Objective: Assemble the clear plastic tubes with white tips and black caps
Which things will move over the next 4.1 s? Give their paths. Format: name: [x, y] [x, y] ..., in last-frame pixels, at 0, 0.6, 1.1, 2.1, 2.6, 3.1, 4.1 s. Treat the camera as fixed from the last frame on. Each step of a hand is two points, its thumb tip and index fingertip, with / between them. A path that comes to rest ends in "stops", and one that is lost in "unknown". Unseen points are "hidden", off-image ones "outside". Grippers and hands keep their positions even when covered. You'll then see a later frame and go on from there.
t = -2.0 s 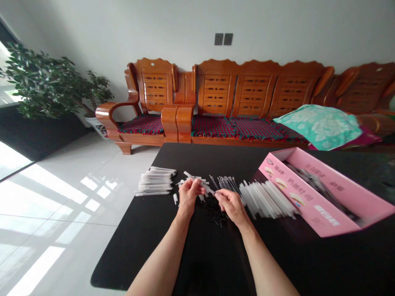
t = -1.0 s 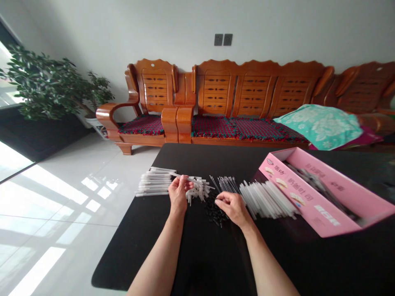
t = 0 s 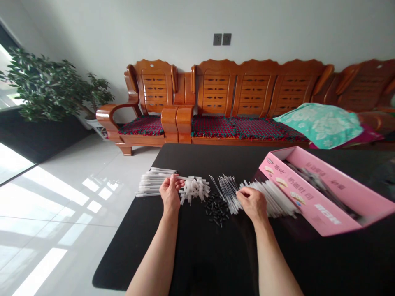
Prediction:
clear plastic tube: [175, 177] [209, 189] [213, 195] stops
left hand: [176, 174]/[177, 176] [207, 184]/[211, 185] [204, 183]/[208, 183] [202, 181]/[205, 183] stops
right hand: [237, 192]/[237, 198] [217, 191]/[213, 191] [215, 193]/[211, 204] [213, 192]/[208, 202] [212, 192]/[208, 202] [210, 194]/[208, 203] [210, 195]/[209, 202]

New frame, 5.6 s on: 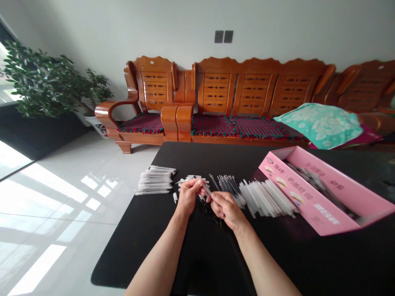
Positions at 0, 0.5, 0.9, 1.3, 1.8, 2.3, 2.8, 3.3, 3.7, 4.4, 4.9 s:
clear plastic tube: [212, 196] [211, 197] [218, 190] [231, 188] [280, 190] hidden hidden hidden hidden hidden hidden
clear plastic tube: hidden hidden hidden hidden hidden hidden hidden [151, 190] [151, 196] [204, 188] [202, 183]
small white tip: hidden hidden [188, 179] [198, 180] [196, 180] [189, 178] hidden hidden hidden hidden hidden
left hand: [203, 180]/[207, 184] [204, 181]/[207, 186] [185, 173]/[188, 174] [198, 179]/[200, 178] [198, 178]/[198, 179] [191, 177]/[191, 177] [189, 177]/[189, 176] [165, 185]/[166, 187] [163, 196]/[165, 194] [213, 190]/[218, 188] [204, 180]/[206, 182]
right hand: [212, 193]/[207, 202] [211, 193]/[205, 204] [217, 192]/[215, 195] [231, 186]/[228, 183] [271, 191]/[272, 189] [236, 186]/[234, 188] [238, 187]/[237, 187] [238, 187]/[236, 187] [238, 186]/[236, 187] [219, 190]/[219, 200] [218, 190]/[215, 197]

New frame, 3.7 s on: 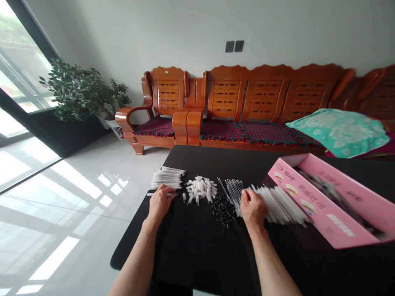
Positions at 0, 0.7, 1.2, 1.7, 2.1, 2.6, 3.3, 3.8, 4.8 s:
clear plastic tube: [162, 194] [212, 189] [210, 184] [209, 184] [209, 184] [209, 184] [209, 184] [204, 181] [196, 177]
small white tip: hidden hidden [196, 175] [197, 174] [196, 174] [196, 173] [196, 174] [193, 173] [185, 171]
left hand: [173, 195]/[175, 194] [221, 192]/[226, 191] [212, 182]/[214, 184] [212, 182]/[214, 185] [212, 182]/[214, 185] [212, 182]/[213, 184] [212, 181]/[214, 184] [208, 180]/[210, 183] [201, 177]/[203, 179]
right hand: [245, 190]/[243, 191] [226, 193]/[226, 203] [226, 192]/[222, 200] [223, 195]/[222, 201] [222, 196]/[223, 198] [224, 194]/[222, 197] [223, 194]/[221, 199] stops

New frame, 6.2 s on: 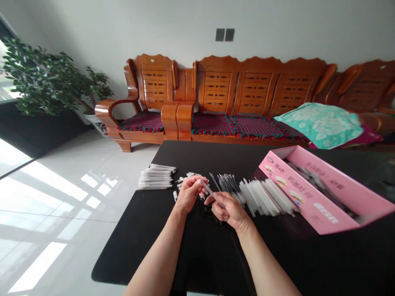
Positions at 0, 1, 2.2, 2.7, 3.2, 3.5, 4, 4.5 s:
clear plastic tube: [214, 196] [219, 187] hidden hidden hidden hidden hidden hidden
clear plastic tube: hidden hidden hidden hidden [154, 186] [154, 186] [156, 186] [185, 182]
left hand: [203, 180]/[207, 180] [186, 172]/[189, 173] [190, 178]/[190, 177] [175, 176]/[175, 173] [167, 187]/[169, 182] [168, 185]/[171, 183] [171, 186]/[174, 185] [199, 185]/[201, 185]
right hand: [214, 193]/[207, 203] [221, 187]/[217, 186] [248, 184]/[246, 184] [246, 185]/[245, 184] [245, 185]/[244, 184] [244, 184]/[242, 184] [237, 185]/[234, 184] [219, 189]/[216, 195]

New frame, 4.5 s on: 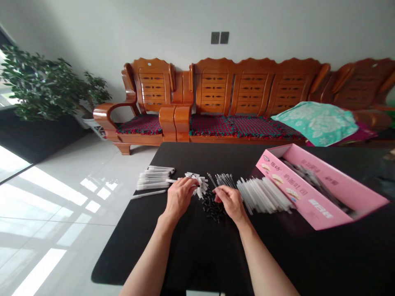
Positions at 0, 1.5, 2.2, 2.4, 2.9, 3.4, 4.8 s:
clear plastic tube: [183, 183] [197, 184] [197, 184] [197, 184] [197, 184] [192, 183] [205, 189]
left hand: [196, 185]/[199, 185] [196, 178]/[199, 182] [196, 178]/[199, 182] [196, 179]/[199, 183] [195, 178]/[198, 182] [193, 178]/[196, 181] [204, 183]/[208, 188]
right hand: [217, 189]/[214, 194] [214, 190]/[211, 197] [212, 191]/[213, 195] [212, 192]/[213, 197] [212, 192]/[211, 196] [213, 196]/[214, 196] [218, 189]/[214, 190]

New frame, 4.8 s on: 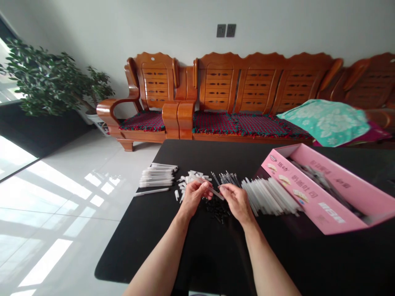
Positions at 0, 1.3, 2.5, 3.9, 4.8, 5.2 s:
clear plastic tube: [210, 188] [214, 195] hidden hidden hidden hidden
clear plastic tube: [152, 192] [152, 192] [152, 192] [204, 179] stops
left hand: [209, 183]/[213, 187] [197, 177]/[200, 180] [181, 179]/[182, 179] [206, 177]/[208, 179] stops
right hand: [223, 188]/[218, 189] [215, 195]/[215, 205] [249, 183]/[248, 182] [222, 188]/[219, 190] [219, 191]/[218, 192] [218, 191]/[219, 193]

